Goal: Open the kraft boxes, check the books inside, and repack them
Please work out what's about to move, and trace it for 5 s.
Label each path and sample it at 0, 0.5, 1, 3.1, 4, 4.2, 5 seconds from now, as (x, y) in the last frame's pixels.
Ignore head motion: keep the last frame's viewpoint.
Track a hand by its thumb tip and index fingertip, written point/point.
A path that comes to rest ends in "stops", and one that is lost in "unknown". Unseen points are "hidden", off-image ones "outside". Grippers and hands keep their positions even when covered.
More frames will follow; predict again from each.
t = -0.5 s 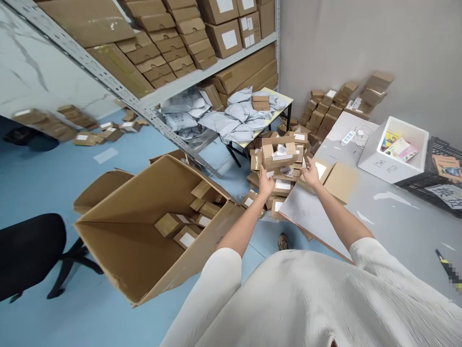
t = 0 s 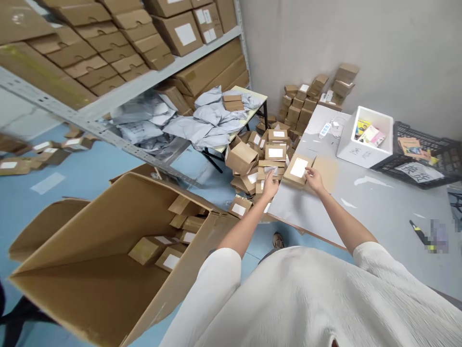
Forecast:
taped kraft box with white labels: (325, 174) (319, 176) (340, 179) (359, 205) (364, 201) (365, 201) (364, 206)
right hand: (304, 174)/(303, 168) (327, 190)/(327, 184) (351, 194)/(349, 190) (386, 208)/(385, 202) (392, 208)/(391, 206) (392, 208)/(394, 202) (392, 210)/(390, 208)

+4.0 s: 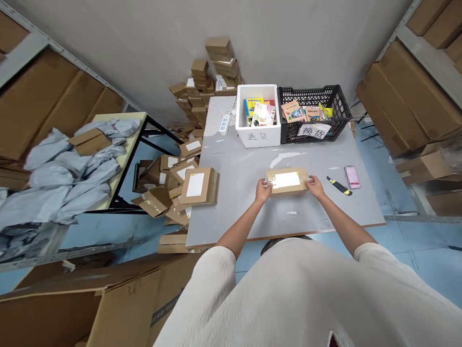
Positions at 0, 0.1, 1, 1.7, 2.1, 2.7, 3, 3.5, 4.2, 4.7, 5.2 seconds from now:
taped kraft box with white labels: (287, 181) (287, 181) (288, 185) (288, 190) (288, 170) (288, 176) (284, 175) (264, 172) (265, 174) (302, 172) (283, 172)
left hand: (271, 184)/(265, 178) (271, 184)/(266, 176) (271, 186)/(265, 180) (275, 188)/(266, 176) (273, 180)/(272, 178) (271, 186)/(272, 181) (287, 184)/(291, 177) (263, 176)/(264, 168) (251, 180)/(255, 173) (290, 179)/(293, 174) (283, 175)/(279, 169)
right hand: (305, 180)/(308, 175) (304, 180)/(308, 171) (304, 181)/(307, 178) (301, 183)/(306, 170) (303, 170)/(306, 165) (307, 179)/(306, 175) (305, 174)/(301, 172) (277, 177)/(277, 172) (274, 181)/(275, 172) (312, 177)/(313, 169) (296, 178)/(295, 174)

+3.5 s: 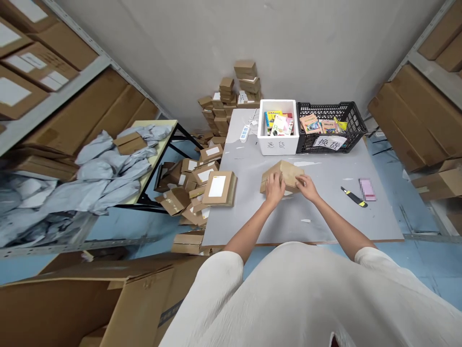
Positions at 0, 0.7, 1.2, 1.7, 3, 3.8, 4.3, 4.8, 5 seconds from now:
taped kraft box with white labels: (283, 177) (284, 180) (319, 180) (301, 179) (307, 190) (306, 190) (306, 190) (305, 191) (303, 191)
black and yellow utility knife: (354, 198) (354, 198) (354, 198) (354, 198) (354, 198) (345, 194) (343, 191) (307, 187) (305, 189)
left hand: (282, 180)/(283, 174) (271, 184)/(274, 178) (307, 185)/(310, 180) (301, 181)/(297, 175) (297, 199)/(298, 191) (304, 203)/(304, 194) (302, 205)/(305, 195) (297, 206)/(303, 196) (296, 208)/(304, 199)
right hand: (295, 183)/(294, 178) (292, 186)/(293, 178) (329, 184)/(330, 178) (313, 185)/(311, 182) (337, 197)/(333, 192) (349, 203)/(347, 198) (343, 189)/(340, 191) (312, 191)/(308, 189) (308, 192)/(305, 192)

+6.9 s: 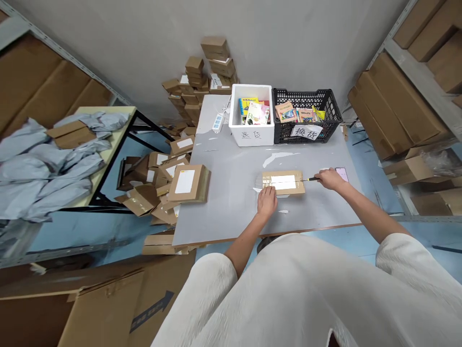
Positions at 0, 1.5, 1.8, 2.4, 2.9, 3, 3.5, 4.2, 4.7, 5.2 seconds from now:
black and yellow utility knife: (314, 178) (320, 190) (316, 190) (319, 187) (314, 189) (314, 189) (311, 188) (314, 186) (315, 180) (290, 172)
left hand: (274, 196)/(277, 186) (291, 195)/(294, 185) (292, 195)/(294, 186) (291, 195)/(293, 183) (288, 183)/(292, 176) (288, 183)/(291, 175) (290, 181)/(290, 173) (289, 182)/(290, 173) (290, 183)/(290, 173) (284, 194)/(282, 182)
right hand: (318, 179)/(316, 180) (317, 191)/(314, 193) (315, 192)/(311, 192) (317, 188)/(316, 188) (315, 192)/(310, 186) (316, 192)/(310, 185) (313, 191)/(308, 184) (314, 190)/(309, 183) (317, 184)/(314, 176) (292, 177)/(290, 174)

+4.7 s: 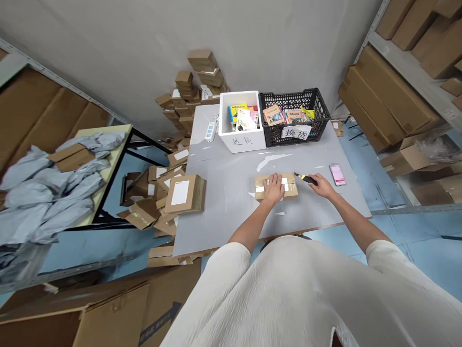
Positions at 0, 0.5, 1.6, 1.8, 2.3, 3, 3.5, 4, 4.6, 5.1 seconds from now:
taped kraft box with white labels: (276, 186) (276, 186) (274, 184) (270, 182) (262, 184) stops
black and yellow utility knife: (308, 179) (281, 174) (293, 175) (293, 179) (292, 181) (294, 187) (298, 190) (294, 187) (293, 186) (296, 179)
left hand: (282, 185)/(282, 175) (278, 196)/(275, 185) (281, 200)/(278, 178) (271, 198)/(275, 179) (275, 194)/(277, 185) (275, 195)/(277, 185) (276, 194)/(278, 181) (269, 184)/(274, 174) stops
right hand: (310, 183)/(307, 176) (284, 179)/(283, 176) (290, 177)/(291, 176) (289, 179)/(291, 179) (291, 181)/(292, 185) (290, 187)/(294, 190) (293, 189)/(297, 192) (295, 190)/(291, 186) (295, 188)/(291, 182) (297, 184)/(295, 178)

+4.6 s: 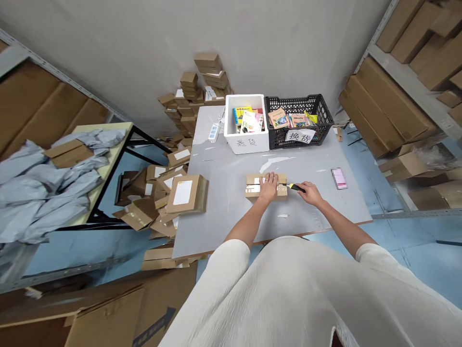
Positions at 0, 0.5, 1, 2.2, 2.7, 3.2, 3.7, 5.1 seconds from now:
taped kraft box with white labels: (266, 186) (267, 187) (267, 187) (275, 192) (274, 184) (277, 191) (275, 178) (271, 184)
black and yellow utility knife: (297, 188) (300, 181) (298, 183) hidden (294, 188) (300, 183) (298, 181) (269, 180)
left hand: (276, 186)/(280, 174) (277, 185)/(279, 175) (272, 190)/(266, 178) (263, 190)/(255, 178) (264, 201)/(256, 185) (262, 194)/(256, 186) (263, 190)/(257, 176) (260, 194)/(261, 186)

